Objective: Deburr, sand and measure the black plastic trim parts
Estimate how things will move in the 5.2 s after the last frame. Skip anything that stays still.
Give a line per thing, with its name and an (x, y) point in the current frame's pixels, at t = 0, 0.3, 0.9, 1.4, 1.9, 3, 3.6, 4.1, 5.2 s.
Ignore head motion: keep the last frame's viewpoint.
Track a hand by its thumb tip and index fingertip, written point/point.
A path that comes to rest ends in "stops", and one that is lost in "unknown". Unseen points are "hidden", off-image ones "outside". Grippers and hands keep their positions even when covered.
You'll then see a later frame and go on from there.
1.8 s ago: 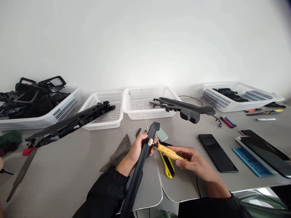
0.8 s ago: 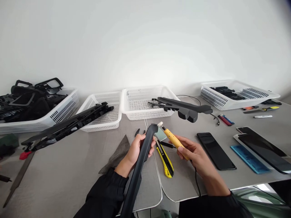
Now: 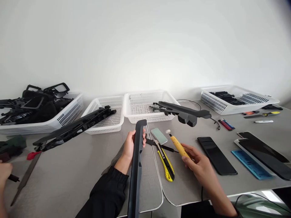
long black plastic trim part: (136, 168) (136, 169) (136, 166) (140, 158) (143, 169) (144, 185) (160, 185) (156, 183) (150, 166)
gray sandpaper sheet: (118, 157) (118, 157) (118, 157) (118, 157) (126, 157) (135, 154) (163, 183) (163, 211) (136, 173)
left hand: (137, 130)/(145, 131) (135, 129)/(142, 128) (134, 126)/(140, 126) (133, 125)/(141, 129) (126, 156)/(128, 147) (133, 154)/(135, 136) (165, 210)/(162, 178) outside/(162, 182) (145, 169)/(149, 161)
right hand: (181, 154)/(179, 144) (183, 158)/(183, 148) (158, 148)/(156, 141) (139, 141)/(146, 147) (139, 151)/(138, 150) (147, 184)/(137, 164) (169, 152)/(150, 140) (160, 151)/(149, 135) (165, 131)/(159, 118)

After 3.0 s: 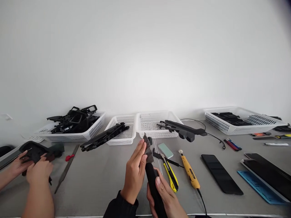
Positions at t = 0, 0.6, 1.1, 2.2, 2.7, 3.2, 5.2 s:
long black plastic trim part: (153, 182) (164, 181) (162, 180) (157, 169) (145, 166) (145, 168) (147, 153)
gray sandpaper sheet: (148, 150) (165, 175) (164, 190) (147, 159) stops
black digital caliper: (168, 160) (168, 160) (168, 160) (168, 160) (165, 159) (159, 154) (159, 150)
left hand: (146, 155)/(147, 142) (168, 201)/(166, 175) (169, 206)/(165, 176) (154, 170)/(157, 167) (147, 161)/(150, 163) (148, 163)/(146, 154) (146, 143)/(147, 136)
right hand: (155, 176)/(147, 168) (170, 156)/(157, 149) (164, 154)/(157, 145) (167, 141)/(165, 133) (155, 156)/(155, 155) (152, 144)/(150, 146) (150, 141)/(147, 139)

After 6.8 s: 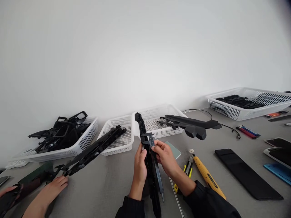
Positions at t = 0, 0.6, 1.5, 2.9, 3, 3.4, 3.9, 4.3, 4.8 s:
long black plastic trim part: (150, 165) (150, 166) (139, 156) (145, 139) (144, 138) (141, 135) stops
black digital caliper: (156, 162) (156, 163) (154, 169) (155, 161) (153, 162) (151, 163) stops
left hand: (146, 147)/(149, 139) (146, 147)/(150, 139) (130, 144)/(140, 143) (144, 146)/(145, 143) unknown
right hand: (150, 148)/(154, 149) (150, 149)/(153, 149) (145, 150)/(148, 158) (150, 144)/(153, 153) (149, 145)/(153, 154) (147, 150)/(150, 153) (149, 152)/(148, 152) stops

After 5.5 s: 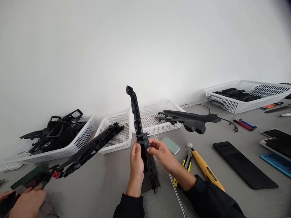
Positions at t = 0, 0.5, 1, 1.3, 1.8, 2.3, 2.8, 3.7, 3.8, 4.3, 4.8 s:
long black plastic trim part: (138, 131) (138, 131) (136, 128) (134, 128) (134, 127) (134, 127) (134, 127) (144, 126) (146, 125) (156, 162) hidden
black digital caliper: (150, 159) (150, 159) (151, 159) (151, 158) (152, 158) (152, 158) (152, 158) (158, 143) (160, 141) (163, 142) (158, 155)
left hand: (137, 142)/(140, 137) (137, 142)/(140, 137) (138, 142)/(137, 134) (136, 141)/(134, 134) (136, 141)/(134, 134) (136, 141)/(134, 134) (136, 142)/(134, 135) (145, 142)/(143, 135) (146, 143)/(145, 136) (156, 147)/(152, 137) unknown
right hand: (147, 151)/(146, 148) (147, 151)/(146, 149) (148, 150)/(145, 147) (149, 148)/(145, 146) (149, 147)/(146, 146) (149, 147)/(145, 146) (149, 148)/(145, 146) (158, 133)/(158, 137) (162, 131)/(160, 134) (162, 129)/(161, 132) (151, 141)/(153, 144)

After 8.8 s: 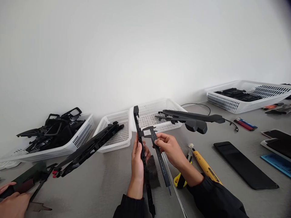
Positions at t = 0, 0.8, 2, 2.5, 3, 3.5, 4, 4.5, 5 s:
left hand: (142, 142)/(140, 133) (141, 142)/(140, 133) (142, 142)/(140, 133) (142, 142)/(140, 133) (142, 142)/(140, 133) (143, 141)/(146, 140) (142, 141)/(146, 140) (142, 141)/(144, 138) (141, 142)/(144, 138)

